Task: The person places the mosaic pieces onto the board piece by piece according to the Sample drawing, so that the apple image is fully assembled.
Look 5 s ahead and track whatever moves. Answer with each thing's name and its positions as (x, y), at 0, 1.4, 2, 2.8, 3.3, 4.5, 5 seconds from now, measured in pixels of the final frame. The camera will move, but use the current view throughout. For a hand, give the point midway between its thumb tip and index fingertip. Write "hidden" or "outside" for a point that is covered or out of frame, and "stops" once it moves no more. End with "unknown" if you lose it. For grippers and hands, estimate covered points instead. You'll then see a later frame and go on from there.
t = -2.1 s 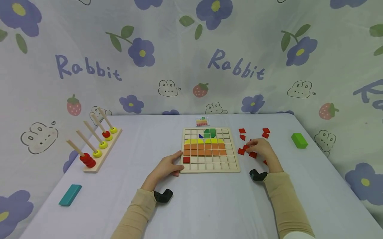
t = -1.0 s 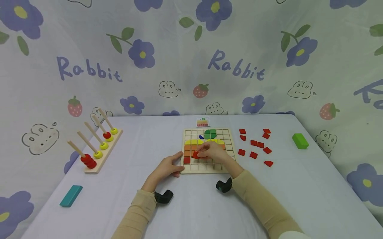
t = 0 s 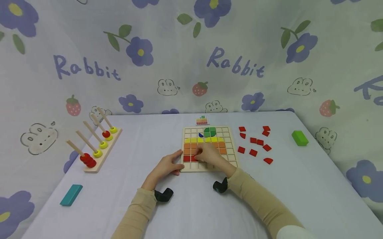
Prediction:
red square tile: (253, 140) (253, 140) (239, 137) (202, 158) stops
red square tile: (241, 150) (241, 150) (241, 150) (241, 150) (241, 150) (242, 149) (230, 147)
right hand: (192, 158) (252, 142) (238, 137) (200, 157) (200, 157) (241, 151) (228, 146)

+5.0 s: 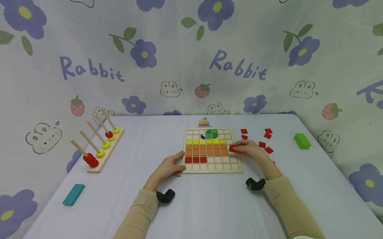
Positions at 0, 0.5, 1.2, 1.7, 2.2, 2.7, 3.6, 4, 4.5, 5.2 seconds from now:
red square tile: (232, 149) (211, 159) stops
red square tile: (269, 150) (269, 150) (269, 150) (269, 150) (268, 150) (260, 145) (220, 160) stops
right hand: (230, 147) (209, 158) (214, 155) (257, 144) (267, 151) (260, 146) (218, 158) (216, 159) (235, 149) (253, 153)

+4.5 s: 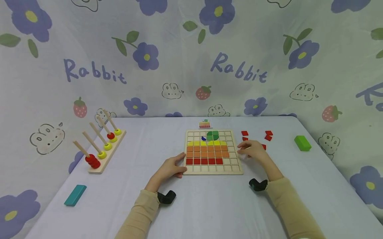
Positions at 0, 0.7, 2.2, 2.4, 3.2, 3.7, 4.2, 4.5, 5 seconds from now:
red square tile: (256, 156) (255, 156) (227, 160) stops
red quarter-circle tile: (271, 165) (271, 165) (271, 165) (271, 165) (271, 165) (271, 165) (258, 155) (228, 153) (192, 166)
right hand: (236, 150) (254, 155) (224, 160) (225, 160) (265, 155) (268, 167) (255, 158) (224, 152) (186, 164)

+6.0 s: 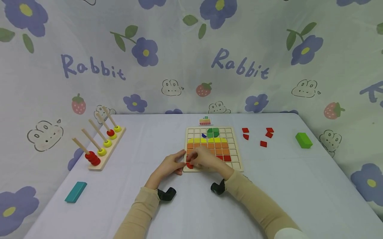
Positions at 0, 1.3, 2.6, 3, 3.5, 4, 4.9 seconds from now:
red square tile: (263, 143) (263, 143) (205, 158) (198, 164) stops
right hand: (185, 163) (263, 145) (203, 157) (195, 164) (195, 164) (227, 138) (245, 129)

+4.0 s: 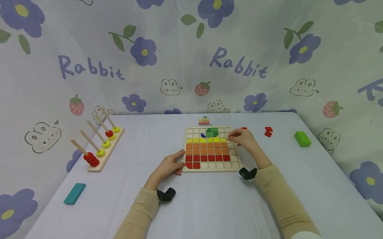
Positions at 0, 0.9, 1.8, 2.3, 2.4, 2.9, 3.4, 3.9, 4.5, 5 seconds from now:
red square tile: (244, 129) (244, 129) (240, 130) (221, 144) (217, 149) (204, 164) stops
right hand: (225, 138) (244, 128) (239, 128) (219, 144) (215, 148) (202, 164) (203, 166) (230, 140) (268, 134) (266, 136)

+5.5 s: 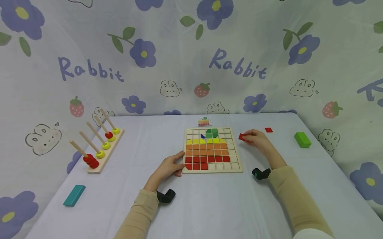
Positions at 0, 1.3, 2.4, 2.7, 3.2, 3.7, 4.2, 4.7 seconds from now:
red square tile: (242, 137) (212, 165) stops
red square tile: (269, 129) (269, 129) (268, 130) (269, 130) (269, 131) (250, 132) (228, 151) (220, 164)
right hand: (241, 136) (209, 166) (268, 129) (270, 129) (268, 131) (248, 131) (225, 151) (217, 165)

